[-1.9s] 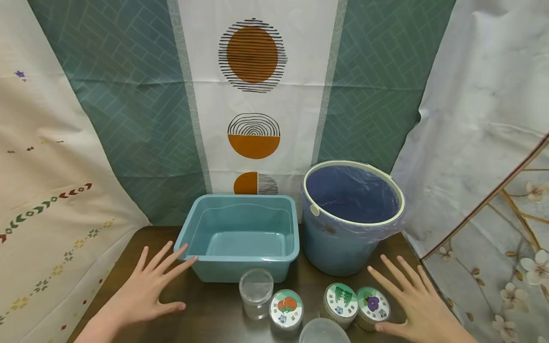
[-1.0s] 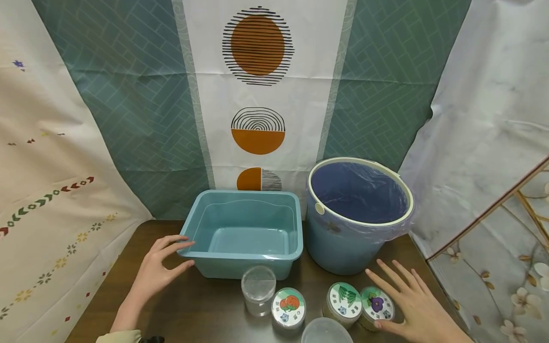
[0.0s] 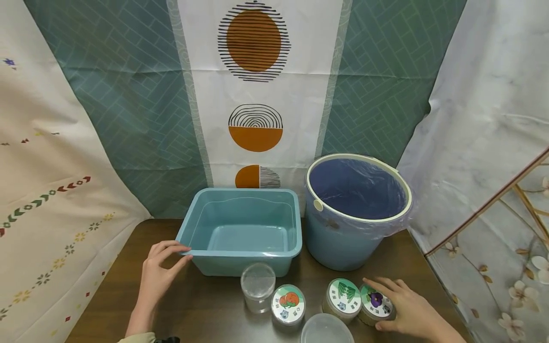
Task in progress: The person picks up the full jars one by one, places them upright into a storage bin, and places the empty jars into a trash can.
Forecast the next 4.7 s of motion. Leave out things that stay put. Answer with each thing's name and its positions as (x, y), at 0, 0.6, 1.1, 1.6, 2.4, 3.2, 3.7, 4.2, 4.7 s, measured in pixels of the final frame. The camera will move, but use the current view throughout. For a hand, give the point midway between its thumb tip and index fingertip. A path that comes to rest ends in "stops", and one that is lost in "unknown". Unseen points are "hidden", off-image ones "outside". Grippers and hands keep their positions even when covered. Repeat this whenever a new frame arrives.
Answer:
jar with purple flower lid: (376, 304) (375, 305) (377, 288) (333, 262) (261, 214) (232, 210) (233, 214) (234, 221) (235, 231)
right hand: (366, 304) (368, 304) (371, 288) (329, 261) (255, 215) (226, 211) (227, 215) (228, 221) (225, 213)

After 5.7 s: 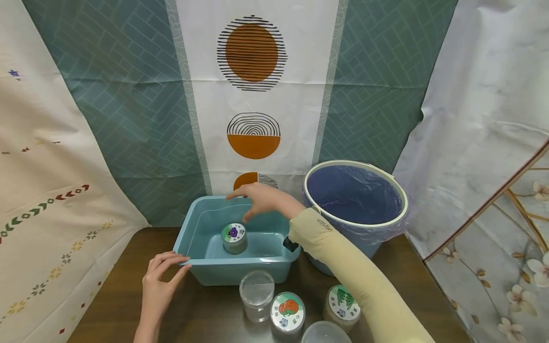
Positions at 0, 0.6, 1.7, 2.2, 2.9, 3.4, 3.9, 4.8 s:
jar with green leaf lid: (342, 307) (342, 307) (342, 307) (342, 307) (336, 306) (335, 304) (332, 288) (287, 243)
right hand: (232, 211) (260, 244) (325, 289) (331, 302) (334, 310) (335, 306) (334, 288) (288, 242)

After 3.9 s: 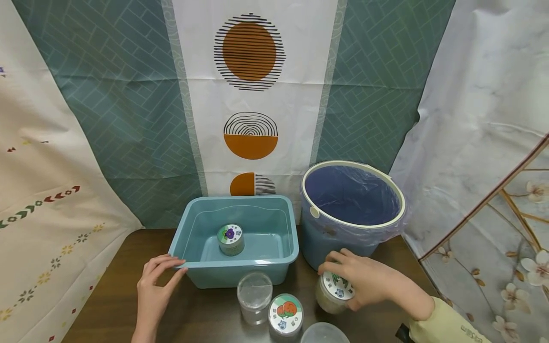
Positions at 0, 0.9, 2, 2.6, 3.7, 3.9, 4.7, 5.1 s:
jar with green leaf lid: (335, 292) (291, 245) (258, 216) (252, 221) (254, 246) stops
right hand: (333, 290) (287, 244) (252, 214) (247, 220) (244, 217) (244, 215) (257, 195) (311, 190)

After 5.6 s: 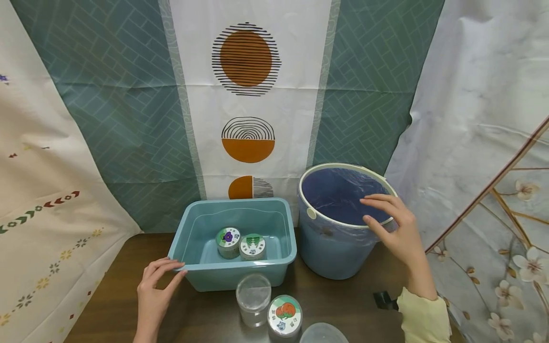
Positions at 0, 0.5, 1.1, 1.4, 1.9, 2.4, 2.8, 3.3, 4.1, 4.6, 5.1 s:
clear jar with clear lid: (253, 299) (253, 299) (253, 299) (253, 299) (253, 299) (253, 299) (253, 299) (253, 299) (252, 309) (245, 315) (257, 294)
left hand: (181, 270) (181, 270) (181, 270) (181, 270) (199, 264) (232, 272) (260, 290) (267, 300) (257, 307) (251, 310) (265, 287)
right hand: (362, 212) (366, 229) stops

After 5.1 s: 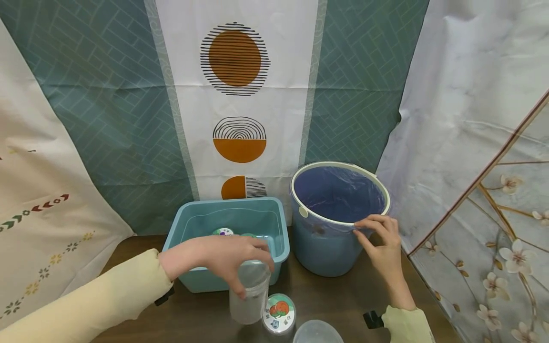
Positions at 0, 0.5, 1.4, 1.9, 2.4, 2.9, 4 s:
clear jar with clear lid: (249, 293) (274, 237) (321, 174) (315, 181) (310, 183) (310, 186) hidden
left hand: (257, 286) (282, 228) (332, 165) (324, 172) (317, 175) (317, 177) (318, 179)

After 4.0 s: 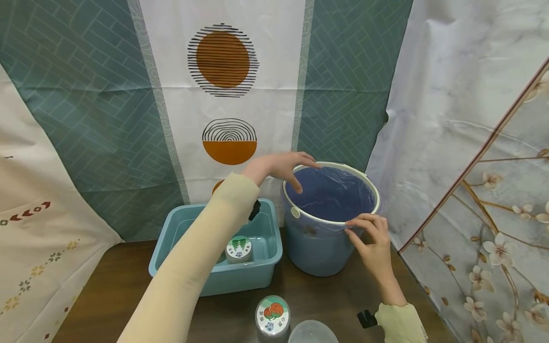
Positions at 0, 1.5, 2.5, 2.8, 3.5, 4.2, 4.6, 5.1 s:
clear jar with tomato lid: (273, 319) (273, 319) (275, 324) (276, 324) (279, 299) (293, 233) (300, 206) (304, 177)
left hand: (309, 180) (299, 286) (281, 327) (281, 323) (287, 297) (301, 230) (309, 202) (312, 171)

